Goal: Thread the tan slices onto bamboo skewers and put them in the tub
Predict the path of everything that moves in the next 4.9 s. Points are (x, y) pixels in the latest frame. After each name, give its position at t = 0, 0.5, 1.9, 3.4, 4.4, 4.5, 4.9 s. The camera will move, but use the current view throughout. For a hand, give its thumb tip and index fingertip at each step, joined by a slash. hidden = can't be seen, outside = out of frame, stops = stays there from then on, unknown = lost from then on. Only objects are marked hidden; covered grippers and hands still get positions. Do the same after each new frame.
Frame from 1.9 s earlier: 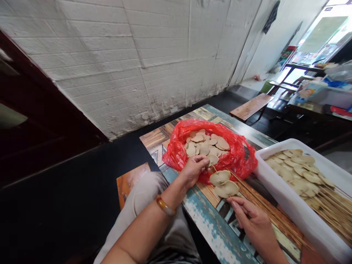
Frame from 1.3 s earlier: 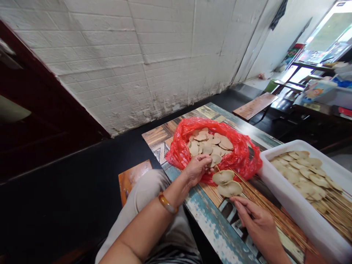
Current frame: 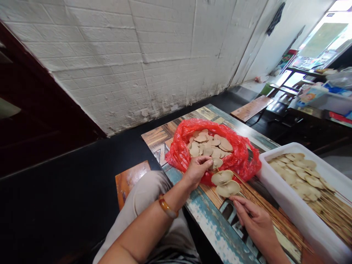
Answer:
bamboo skewer with tan slices: (228, 188) (229, 189) (225, 185) (229, 184) (229, 183) (228, 183) (237, 178)
tan slice: (216, 164) (218, 163) (213, 160) (221, 161) (221, 160) (220, 160) (226, 156)
left hand: (214, 161)/(215, 163) (216, 162)/(216, 165) (214, 158)/(216, 161) (219, 163)/(217, 163) (220, 161)/(223, 162) (221, 164)/(224, 164) (232, 176)/(230, 163)
right hand: (235, 204)/(229, 199) (235, 203)/(229, 200) (233, 204)/(228, 202) (236, 201)/(230, 203) (239, 200)/(232, 203) (238, 201)/(232, 204) (242, 197)/(235, 197)

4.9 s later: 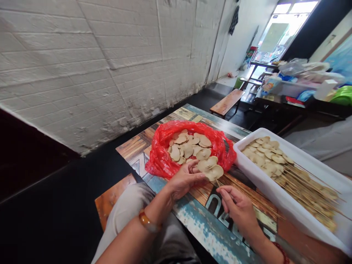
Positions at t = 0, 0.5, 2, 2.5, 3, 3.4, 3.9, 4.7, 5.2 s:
bamboo skewer with tan slices: (215, 175) (215, 176) (215, 180) (214, 181) (210, 183) (211, 184) (211, 185) (212, 187) (216, 196)
tan slice: (203, 155) (205, 156) (207, 156) (207, 156) (201, 160) (203, 160) (203, 161) (204, 162) (203, 170)
left hand: (207, 175)/(207, 162) (214, 174)/(214, 165) (217, 179)/(214, 165) (209, 173)/(209, 164) (204, 169)/(201, 163) (206, 170)/(203, 164) (203, 169)/(203, 163) (204, 169)/(202, 163) (200, 168)/(198, 162)
right hand: (221, 192)/(217, 193) (221, 195)/(218, 195) (220, 199)/(216, 202) (220, 198)/(216, 202) (217, 201)/(215, 207) (218, 202)/(215, 208) (219, 203)/(217, 209) (219, 204)/(219, 213) (224, 215)/(225, 226)

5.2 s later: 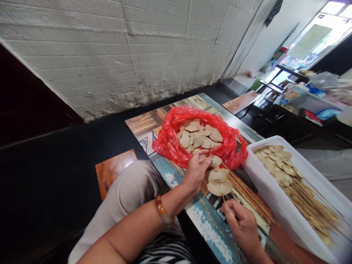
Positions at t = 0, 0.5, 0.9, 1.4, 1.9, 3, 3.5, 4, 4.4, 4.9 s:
bamboo skewer with tan slices: (220, 188) (225, 195) (224, 195) (224, 196) (225, 197) (223, 203) (219, 204) stops
tan slice: (215, 161) (219, 166) (219, 167) (216, 169) (216, 170) (212, 175) (207, 177) stops
left hand: (214, 158)/(209, 152) (218, 162)/(214, 155) (220, 163)/(215, 156) (210, 155)/(210, 152) (197, 145)/(196, 143) (208, 167)/(206, 158) (206, 166)/(203, 160) stops
right hand: (225, 207)/(224, 216) (230, 214)/(228, 224) (229, 213)/(227, 224) (230, 217)/(228, 227) (231, 218)/(230, 230) (231, 224)/(228, 233) (228, 226)/(225, 236) (229, 227)/(226, 238) stops

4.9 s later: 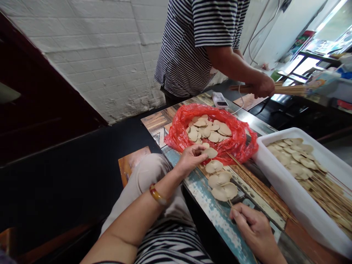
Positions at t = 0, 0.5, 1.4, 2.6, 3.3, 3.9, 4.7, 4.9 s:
left hand: (211, 156)/(209, 151) (212, 157)/(210, 153) (213, 158)/(211, 157) (212, 158)/(211, 155) (211, 156)/(206, 160) (210, 158)/(206, 161) (211, 159)/(208, 164) (211, 158)/(209, 163)

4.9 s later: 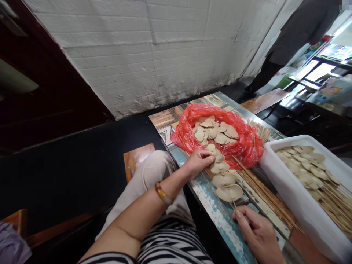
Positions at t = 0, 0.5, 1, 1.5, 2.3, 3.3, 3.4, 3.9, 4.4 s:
bamboo skewer with tan slices: (230, 193) (229, 192) (230, 192) (228, 189) (231, 186) (233, 182) (235, 181) (241, 172) (259, 169)
tan slice: (220, 168) (220, 168) (220, 166) (220, 166) (224, 162) (224, 160) (227, 159) (232, 151) (248, 147)
tan slice: (218, 158) (219, 158) (218, 157) (217, 156) (222, 153) (227, 152) (230, 151) (231, 142) (245, 138)
left hand: (217, 159)/(215, 164) (218, 159)/(216, 165) (216, 155)/(216, 160) (221, 157)/(216, 159) (212, 147)/(218, 153) (234, 151)/(231, 151) (234, 149)/(233, 151) (247, 168)/(244, 157) (232, 165)/(232, 157)
right hand: (237, 212)/(234, 222) (237, 212)/(234, 222) (238, 211)/(235, 222) (236, 210)/(232, 215) (239, 205)/(234, 210) (240, 206)/(231, 210) (242, 205)/(232, 208) (248, 195)/(238, 199) (280, 198)/(265, 188)

